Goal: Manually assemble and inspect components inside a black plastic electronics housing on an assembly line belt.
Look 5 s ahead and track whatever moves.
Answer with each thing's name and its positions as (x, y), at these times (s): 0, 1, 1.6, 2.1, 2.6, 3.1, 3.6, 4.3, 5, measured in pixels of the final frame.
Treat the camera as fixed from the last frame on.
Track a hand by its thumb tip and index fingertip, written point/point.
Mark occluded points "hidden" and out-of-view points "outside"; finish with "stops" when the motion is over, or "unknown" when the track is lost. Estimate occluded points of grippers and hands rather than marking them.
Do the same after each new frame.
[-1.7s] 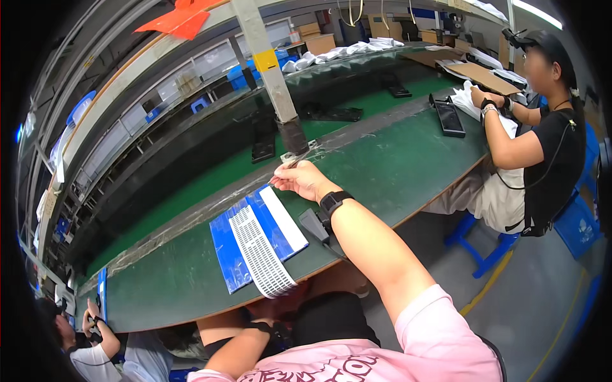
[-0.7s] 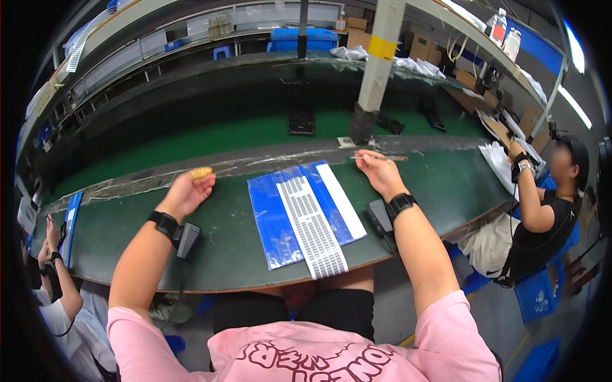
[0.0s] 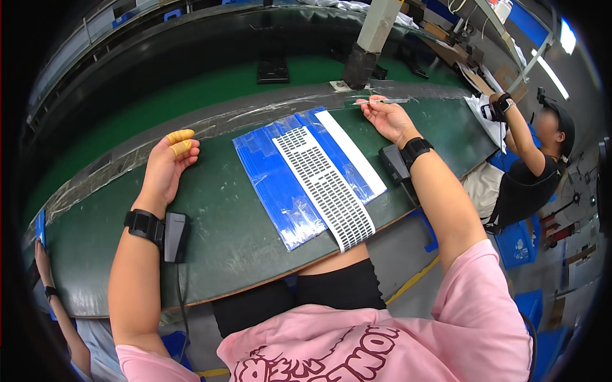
metal tweezers: (384, 101) (336, 126) (338, 113) (338, 119) (320, 111) (315, 123) (315, 125) (334, 100) (334, 122)
black plastic housing: (273, 62) (211, 56) (238, 143) (240, 150) (252, 133) (264, 138) (264, 137) (242, 125) (234, 122)
left hand: (188, 142)/(192, 135) (222, 37)/(224, 42) (223, 119)/(229, 106) (228, 130)/(228, 122) (239, 116)/(239, 106) (245, 120)/(248, 109) (246, 122)/(247, 111) (252, 147)/(229, 108) (209, 107)/(225, 97)
right hand: (371, 101)/(371, 98) (321, 131)/(310, 132) (323, 123)/(330, 116) (325, 129)/(331, 122) (306, 130)/(309, 111) (302, 136)/(306, 124) (301, 138)/(305, 126) (321, 111)/(326, 104) (319, 133)/(323, 127)

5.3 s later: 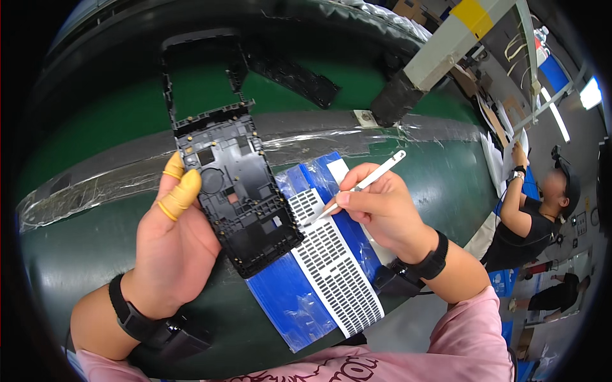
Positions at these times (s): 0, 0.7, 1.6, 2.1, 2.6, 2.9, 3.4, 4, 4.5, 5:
metal tweezers: (359, 187) (332, 197) (330, 201) (329, 201) (334, 197) (420, 141) (360, 179) (348, 186) (359, 195) (355, 204)
black plastic housing: (229, 167) (244, 189) (241, 191) (241, 190) (241, 190) (213, 172) (115, 74) stops
black plastic housing: (296, 76) (296, 76) (296, 76) (296, 76) (296, 76) (296, 76) (218, 86) (208, 92) (244, 159) (276, 177)
left hand: (188, 166)/(213, 137) (216, 205)/(237, 163) (212, 207)/(235, 164) unknown
right hand: (343, 199)/(347, 188) (313, 212)/(313, 187) (309, 209)/(312, 189) (306, 211)/(311, 194) (323, 207)/(320, 176) (424, 143)/(412, 124) (341, 184)/(334, 182) (324, 201)/(330, 192) (341, 206)/(346, 190) (333, 215)/(333, 193)

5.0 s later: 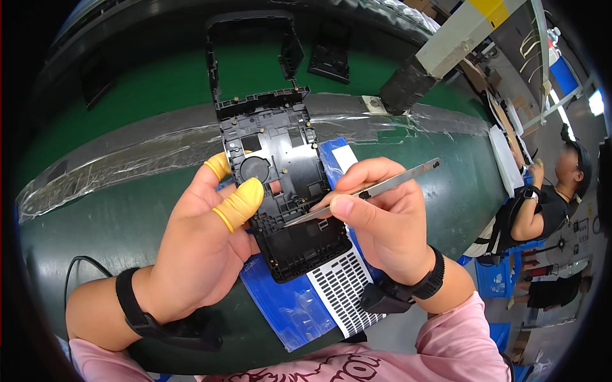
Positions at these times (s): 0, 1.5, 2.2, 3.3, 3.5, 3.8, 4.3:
metal tweezers: (363, 194) (353, 181) (373, 189) (361, 194) (361, 195) (363, 192) (399, 169)
black plastic housing: (277, 162) (202, 112) (260, 158) (280, 176) (280, 176) (279, 176) (152, 58)
left hand: (254, 179)/(264, 153) (173, 108)/(186, 80) (220, 148)/(243, 121) (250, 181)/(262, 148) unknown
right hand: (339, 205)/(339, 180) (328, 196)/(327, 182) (354, 200)/(353, 174) (337, 206)/(332, 182) (335, 207)/(330, 184) (346, 201)/(341, 178) (385, 172)/(379, 152)

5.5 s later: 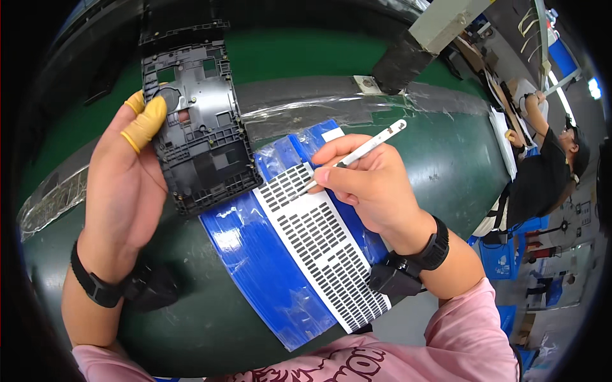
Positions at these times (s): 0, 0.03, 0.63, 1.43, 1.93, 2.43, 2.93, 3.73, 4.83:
metal tweezers: (348, 159) (347, 161) (354, 183) (349, 184) (357, 156) (354, 158) (372, 156) (349, 155) (335, 173)
black plastic housing: (194, 107) (192, 110) (256, 153) (249, 149) (169, 100) (175, 113) (194, 126) (183, 129) (235, 158)
left hand: (150, 98)/(176, 88) (153, 104)/(177, 89) (240, 168)/(247, 132) (262, 227)/(239, 131) (146, 116)/(153, 75) (128, 102)/(161, 82) (146, 111)/(178, 88) (140, 112)/(172, 90) (189, 156)/(226, 125)
right hand: (325, 174)/(321, 158) (327, 174)/(324, 157) (327, 199)/(320, 168) (320, 203)/(312, 175) (332, 170)/(330, 152) (330, 173)/(326, 155) (349, 171)/(342, 145) (336, 166)/(330, 147) (306, 191)/(297, 155)

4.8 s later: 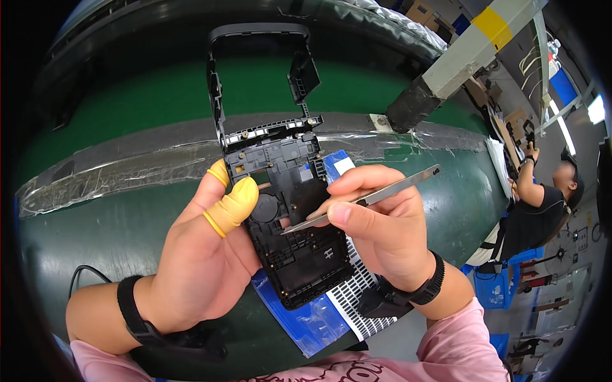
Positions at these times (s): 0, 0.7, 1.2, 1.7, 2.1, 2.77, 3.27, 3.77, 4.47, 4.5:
metal tweezers: (361, 202) (365, 200) (358, 201) (358, 199) (360, 201) (411, 187) (430, 172) (434, 161) (451, 192) (443, 193)
black plastic housing: (280, 181) (282, 175) (279, 179) (281, 175) (286, 175) (283, 177) (300, 157) (269, 74) (250, 38) (250, 38)
left hand: (246, 174)/(271, 150) (246, 177)/(270, 148) (243, 176)/(268, 149) (249, 178)/(269, 155) (266, 203)/(266, 154) (284, 245)/(271, 153) (285, 232)/(273, 145) (237, 79)/(234, 49) (321, 195)/(312, 157) (322, 200)/(312, 157)
right hand: (337, 215)/(331, 184) (343, 212)/(337, 182) (336, 211)/(331, 184) (335, 211)/(328, 183) (332, 213)/(325, 186) (407, 187)/(400, 169) (438, 169)/(430, 150) (436, 157)/(429, 141) (420, 175)/(399, 163) (411, 179)/(391, 169)

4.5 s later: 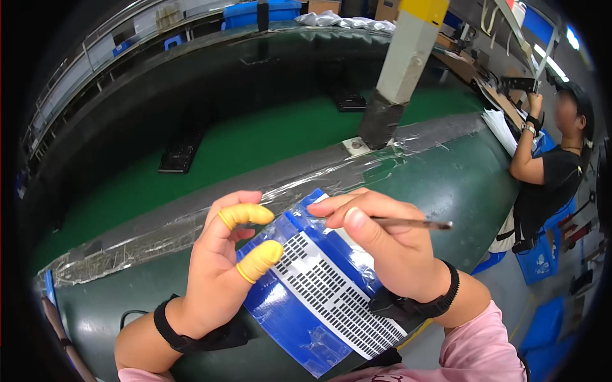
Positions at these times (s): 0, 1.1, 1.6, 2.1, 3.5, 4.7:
metal tweezers: (387, 222) (356, 317) (353, 319) (363, 298) (427, 152) (353, 209)
black plastic housing: (344, 88) (344, 88) (344, 88) (344, 88) (344, 88) (252, 237)
left hand: (278, 251)/(265, 217) (299, 292)/(272, 231) (294, 289)/(271, 231) (300, 291)/(278, 233) (247, 132)/(252, 117) (182, 202)/(198, 197)
right hand: (344, 219)/(327, 213) (321, 283)/(316, 277) (320, 286)/(315, 281) (330, 283)/(321, 279) (384, 179)/(388, 179) (329, 210)/(319, 225)

